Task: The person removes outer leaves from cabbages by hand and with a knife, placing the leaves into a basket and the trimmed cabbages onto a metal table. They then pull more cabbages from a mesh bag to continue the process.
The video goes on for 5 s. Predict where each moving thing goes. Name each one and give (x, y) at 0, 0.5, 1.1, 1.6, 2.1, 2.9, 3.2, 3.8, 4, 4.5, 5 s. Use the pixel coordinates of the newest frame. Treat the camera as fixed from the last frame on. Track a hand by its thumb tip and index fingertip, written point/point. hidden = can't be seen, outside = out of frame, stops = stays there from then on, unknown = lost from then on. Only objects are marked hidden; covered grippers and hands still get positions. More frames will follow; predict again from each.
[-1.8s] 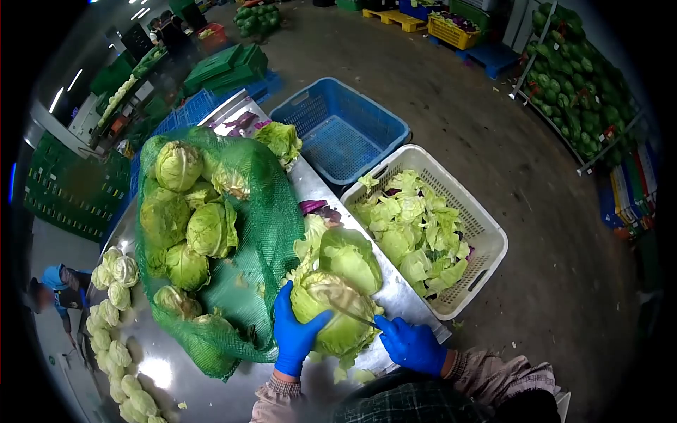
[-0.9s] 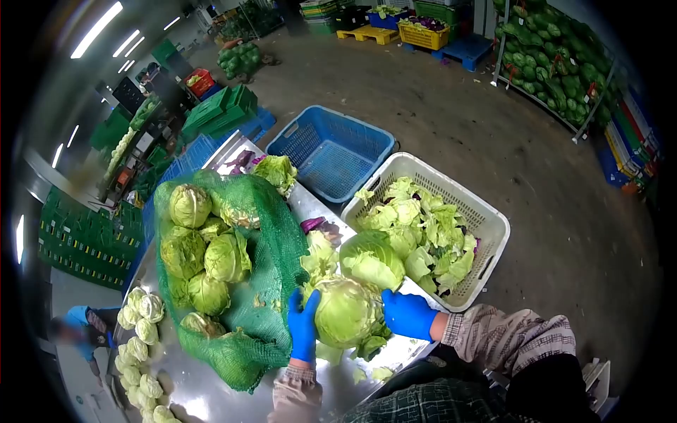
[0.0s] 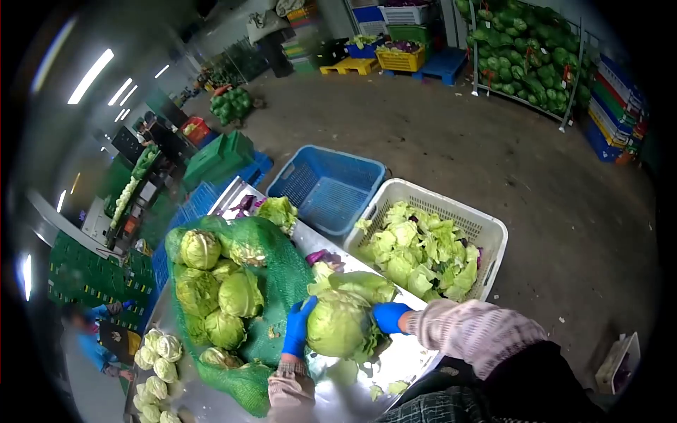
green cabbage: (338, 323) (341, 334) (344, 327) (351, 324) (348, 337) (350, 342) (358, 340) (352, 335) (350, 333) (346, 328) (349, 341)
small knife: hidden (374, 283) hidden hidden (360, 312) (347, 290) (379, 313) (365, 302) (361, 298) (350, 289) (370, 280)
left hand: (314, 302)/(314, 300) (331, 337)/(312, 314) (333, 333)/(318, 320) (354, 335)/(321, 324) (353, 349)/(307, 325) (350, 366)/(316, 360) (366, 364)/(325, 321) unknown
right hand: (378, 323)/(376, 319) (375, 305)/(381, 308) (375, 318)/(375, 301) (367, 300)/(372, 287) (375, 321)/(376, 309) (347, 297)/(355, 291) (382, 324)/(386, 311) unknown

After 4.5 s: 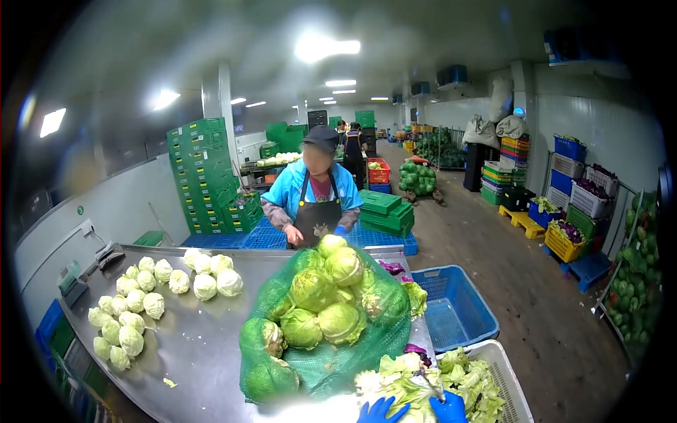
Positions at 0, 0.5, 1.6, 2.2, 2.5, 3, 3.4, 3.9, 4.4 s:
green cabbage: (410, 408) (406, 417) (420, 420) (409, 417) (411, 414) outside outside outside (416, 412)
small knife: (434, 388) (445, 392) (435, 397) (417, 421) (421, 418) (442, 405) (446, 402) (451, 397) (456, 392)
left hand: outside/(408, 407) outside/(402, 404) outside/(399, 403) outside/(396, 395) outside/(400, 399) outside/(394, 417) outside/(385, 406) outside/(398, 409) outside/(396, 398)
right hand: (433, 398)/(436, 402) (445, 403)/(451, 394) (434, 399)/(438, 406) outside outside/(444, 418) (436, 410)/(440, 417) (427, 402)/(436, 396) outside (441, 401)/(446, 407)

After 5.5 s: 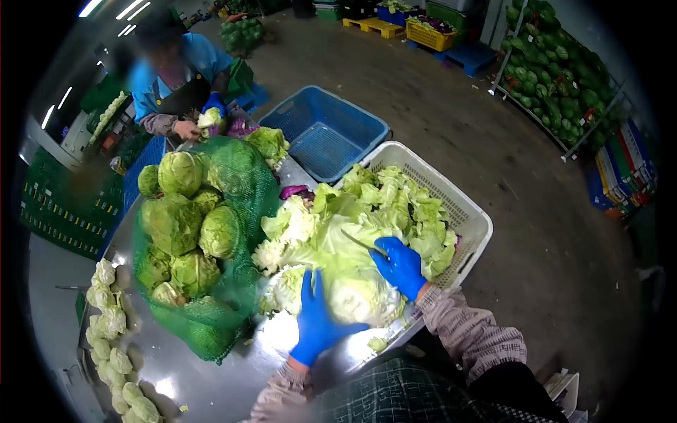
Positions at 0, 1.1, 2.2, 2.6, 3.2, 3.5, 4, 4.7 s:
green cabbage: (358, 297) (362, 279) (367, 298) (361, 304) (359, 311) (357, 314) (347, 306) (351, 314)
small knife: (366, 246) hidden (355, 267) (352, 283) (367, 269) (373, 264) hidden hidden
left hand: (366, 323)/(326, 271) (373, 291)/(322, 269) (378, 305)/(343, 280) (375, 311)/(330, 280) (365, 327)/(327, 293) (360, 331)/(332, 295) (352, 318)/(316, 293) (362, 331)/(319, 299)
right hand: (370, 252)/(377, 241) (383, 248)/(389, 238) (354, 269)/(358, 259) (353, 292)/(353, 273) (365, 256)/(373, 256) (371, 271)/(374, 267) (363, 309)/(368, 280) (362, 270)/(369, 235)

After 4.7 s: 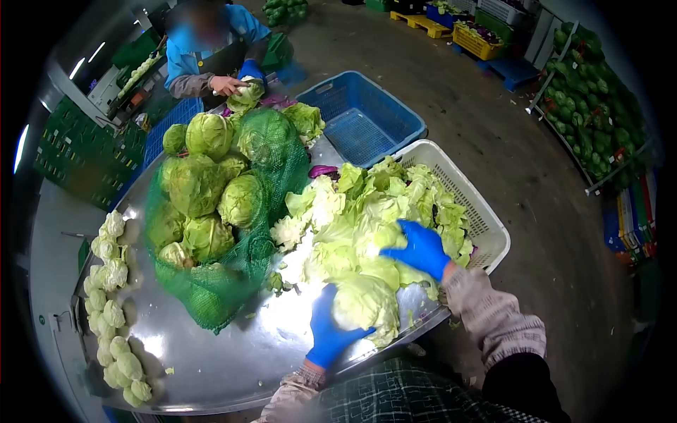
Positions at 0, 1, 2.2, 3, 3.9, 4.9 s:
green cabbage: (364, 306) (365, 305) (340, 300) (326, 302) (349, 302) (369, 291)
small knife: hidden (384, 244) hidden (329, 263) (370, 257) (376, 249)
left hand: (372, 324)/(335, 285) (351, 311)/(336, 289) (306, 301)/(305, 290) (307, 305)/(290, 285) (361, 320)/(317, 290) (390, 318)/(336, 288)
right hand: (383, 263)/(395, 228) (383, 260)/(387, 249) (354, 312)/(361, 272) (325, 291)/(336, 274) (362, 284)/(367, 264) (379, 268)/(390, 248)

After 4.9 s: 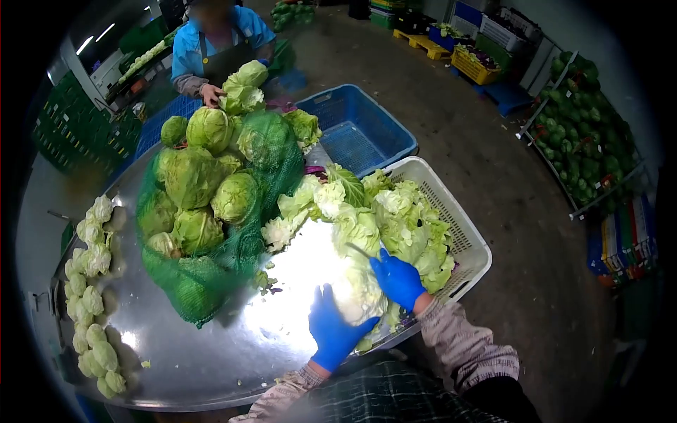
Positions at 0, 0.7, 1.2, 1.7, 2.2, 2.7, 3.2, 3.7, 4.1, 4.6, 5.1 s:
green cabbage: (355, 293) (360, 292) (357, 304) (328, 318) (318, 313) (317, 302) (307, 300) (339, 292) (347, 280) (346, 270) (330, 306)
small knife: (365, 254) (377, 243) hidden hidden hidden hidden hidden (356, 253) (350, 278) (345, 252) (344, 274)
left hand: (375, 320)/(324, 288) (373, 307)/(326, 275) (368, 321)/(323, 291) (317, 307)/(289, 294) (296, 303)/(285, 294) (284, 303)/(281, 299) (287, 297)/(287, 285) (349, 320)/(305, 275) (360, 303)/(314, 262) (363, 289)/(320, 257) (328, 312)/(298, 286)
right hand: (367, 271)/(378, 254) (378, 251)/(383, 248) (377, 259)/(385, 260) (335, 317)/(349, 282) (371, 249)/(378, 242) (350, 283)/(350, 279) (355, 266)/(361, 257) (354, 269)/(357, 261) (360, 288)/(369, 259) (358, 261)/(363, 251) (346, 284)/(355, 264)

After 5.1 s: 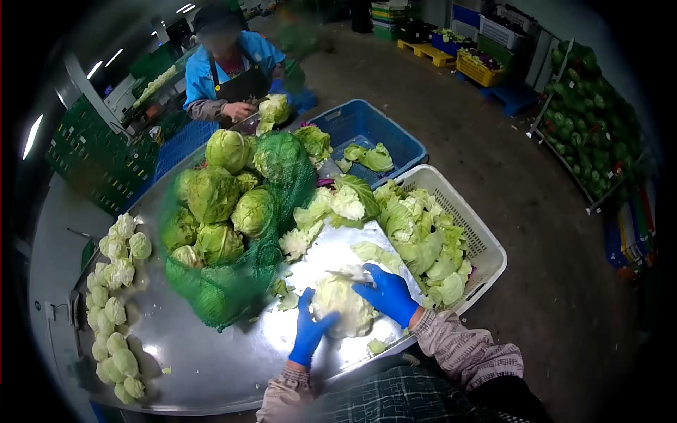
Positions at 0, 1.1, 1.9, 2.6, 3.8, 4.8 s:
green cabbage: (343, 307) (335, 325) (341, 324) (339, 317) (363, 277) (377, 278)
small knife: (354, 276) hidden (378, 285) (363, 302) (372, 267) (393, 249)
left hand: (340, 313)/(313, 290) (332, 333)/(307, 304) (334, 326)/(319, 302) (317, 315)/(335, 310) (380, 283)/(344, 252) (392, 288)/(355, 254)
right hand: (357, 286)/(365, 266) (357, 298)/(358, 288) (378, 304)/(380, 309) (361, 318)/(366, 292) (394, 273)/(391, 251) (400, 258)/(400, 246)

